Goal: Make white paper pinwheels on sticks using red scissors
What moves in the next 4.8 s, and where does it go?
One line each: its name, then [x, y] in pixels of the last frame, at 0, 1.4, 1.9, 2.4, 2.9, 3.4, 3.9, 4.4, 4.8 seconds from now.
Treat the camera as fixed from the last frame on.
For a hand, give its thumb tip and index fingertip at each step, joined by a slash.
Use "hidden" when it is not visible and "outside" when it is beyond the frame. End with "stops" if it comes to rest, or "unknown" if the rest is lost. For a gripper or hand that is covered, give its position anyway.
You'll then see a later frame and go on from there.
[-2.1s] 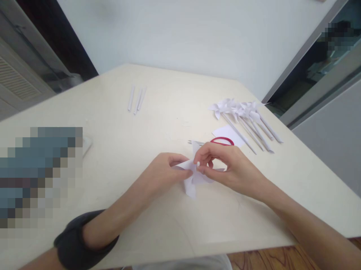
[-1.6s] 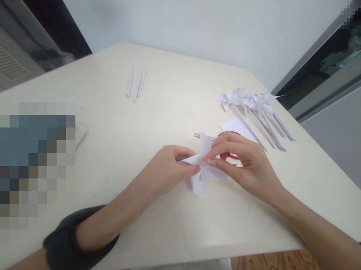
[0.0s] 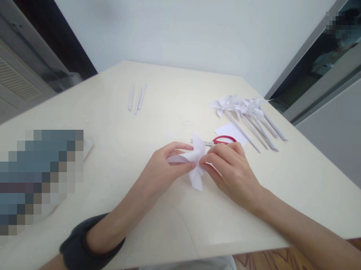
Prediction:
white paper pinwheel head: [197, 161] [216, 147] [209, 163] [205, 169] [205, 147] [222, 102] [241, 93] [230, 112] [230, 112]
rolled white paper stick: [138, 101] hidden [211, 99] hidden hidden hidden [333, 144] [267, 146] [277, 130]
small pin: [199, 163] hidden [203, 157] [207, 160] hidden hidden hidden hidden hidden
right hand: [207, 164]/[204, 166] [220, 141]/[218, 145] [213, 156]/[214, 158] [212, 160]/[212, 162] [245, 125]/[237, 129] [284, 111]/[251, 128] [242, 140]/[239, 155] [250, 138]/[253, 137] [239, 142]/[232, 138]

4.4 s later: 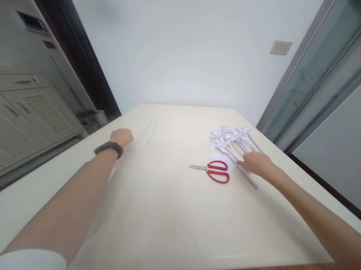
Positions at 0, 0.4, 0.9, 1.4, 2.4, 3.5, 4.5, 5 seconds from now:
rolled white paper stick: [241, 168] [235, 158] stops
red-handled scissors: [212, 170] [212, 170] [196, 180] [185, 181] stops
white paper square: [222, 160] [222, 160] [216, 164] [196, 160] [197, 162] [192, 164] [203, 164] [203, 165]
white paper square: hidden hidden hidden [199, 160] [198, 165] [202, 170] [195, 163] [195, 163]
left hand: [143, 132]/[142, 128] [180, 142]/[180, 137] [203, 184]/[203, 188] [192, 162]/[193, 158] [194, 168]/[196, 162] [196, 177]/[198, 182] [201, 182]/[202, 187] [200, 182]/[202, 187]
right hand: [239, 161]/[243, 160] [229, 165]/[224, 162] [222, 172]/[220, 173] [215, 155]/[206, 161] [213, 160]/[211, 162] [209, 177]/[193, 167] [205, 171]/[208, 170] [204, 172]/[208, 172]

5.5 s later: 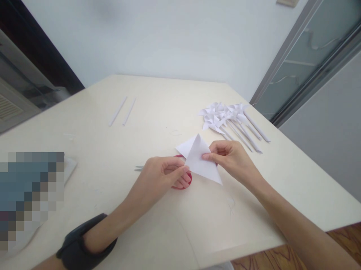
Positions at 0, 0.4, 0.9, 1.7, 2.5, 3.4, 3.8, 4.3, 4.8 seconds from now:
white paper square: [201, 160] [189, 147] [204, 171] [200, 156] [195, 161] [183, 171] [183, 167] [187, 164] [173, 144]
left hand: [190, 167]/[190, 178] [181, 158]/[182, 168] [194, 181]/[192, 194] [183, 156]/[185, 161] [183, 158]/[184, 155] [185, 159]/[185, 163] [184, 158]/[183, 162] [180, 157]/[181, 158] [170, 147]/[167, 138]
right hand: [204, 157]/[211, 162] [206, 156]/[212, 170] [203, 156]/[206, 162] [205, 154]/[199, 153] [204, 156]/[201, 155] [198, 165]/[198, 174] [196, 165]/[195, 174] [200, 165]/[195, 167] [186, 174]/[185, 168]

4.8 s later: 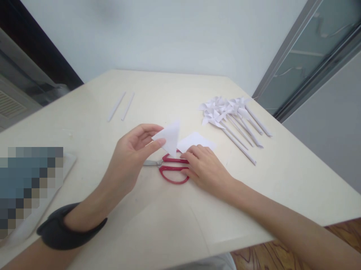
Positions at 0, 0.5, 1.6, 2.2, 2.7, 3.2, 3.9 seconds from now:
red-handled scissors: [169, 165] [180, 166] [205, 165] [204, 167] [204, 169] [206, 169] [207, 152]
white paper square: [169, 138] [171, 146] [164, 141] [164, 141] [169, 146] [168, 148] [172, 161]
left hand: [167, 141]/[164, 132] [170, 143]/[171, 138] [162, 139]/[165, 147] [161, 141]/[163, 149] [165, 146]/[161, 160] [165, 148]/[159, 162] [183, 157]/[184, 154]
right hand: [184, 169]/[184, 162] [185, 173]/[190, 166] [212, 154]/[206, 182] [207, 154]/[212, 193] [208, 155]/[213, 194] [204, 154]/[219, 194] [194, 159]/[199, 158]

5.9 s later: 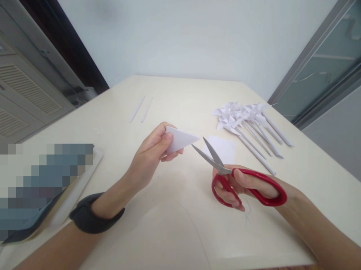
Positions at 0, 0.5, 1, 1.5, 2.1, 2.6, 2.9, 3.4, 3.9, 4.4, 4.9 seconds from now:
red-handled scissors: [232, 176] [230, 177] [227, 177] [227, 177] [230, 177] [234, 177] [237, 178] [230, 178] [226, 180] stops
white paper square: [179, 140] [189, 150] [187, 150] [191, 156] [185, 149] [173, 141] [171, 139] [185, 149] [187, 152] [193, 159] [193, 160]
left hand: [175, 132]/[179, 140] [185, 144]/[189, 152] [185, 144]/[187, 153] [190, 152]/[190, 163] [179, 141]/[184, 151] [166, 130]/[172, 141] [163, 131]/[170, 140] [178, 141]/[182, 151] [179, 143]/[184, 153] [187, 150]/[186, 162] [188, 150]/[190, 163]
right hand: [232, 167]/[224, 191] [238, 165]/[235, 201] [234, 167]/[239, 204] [226, 168]/[242, 205] [237, 168]/[222, 189] unknown

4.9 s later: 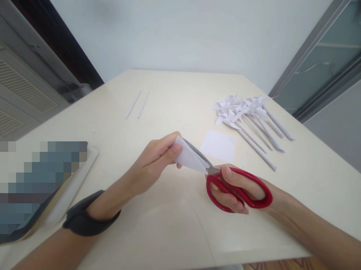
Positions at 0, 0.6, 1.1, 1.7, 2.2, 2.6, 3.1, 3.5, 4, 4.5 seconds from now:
red-handled scissors: [223, 177] [222, 177] [221, 177] [222, 150] [222, 159] [228, 161] stops
white paper square: [190, 156] [191, 157] [189, 152] [191, 147] [194, 153] [202, 163] [201, 167] [205, 165] [204, 166] [207, 164]
left hand: [184, 146]/[187, 159] [186, 145]/[189, 159] [181, 140]/[185, 153] [201, 156]/[199, 138] [207, 157]/[205, 152] [214, 166]/[211, 162] [205, 159]/[208, 172] [213, 179]/[211, 165] [213, 177]/[211, 167] [212, 186]/[211, 162]
right hand: [223, 166]/[240, 203] [217, 175]/[242, 204] [214, 176]/[237, 207] [224, 154]/[226, 151] [222, 155]/[219, 150] [215, 159]/[214, 162] [221, 158]/[218, 163] [219, 160]/[217, 164] [217, 161]/[216, 165] [221, 158]/[219, 162]

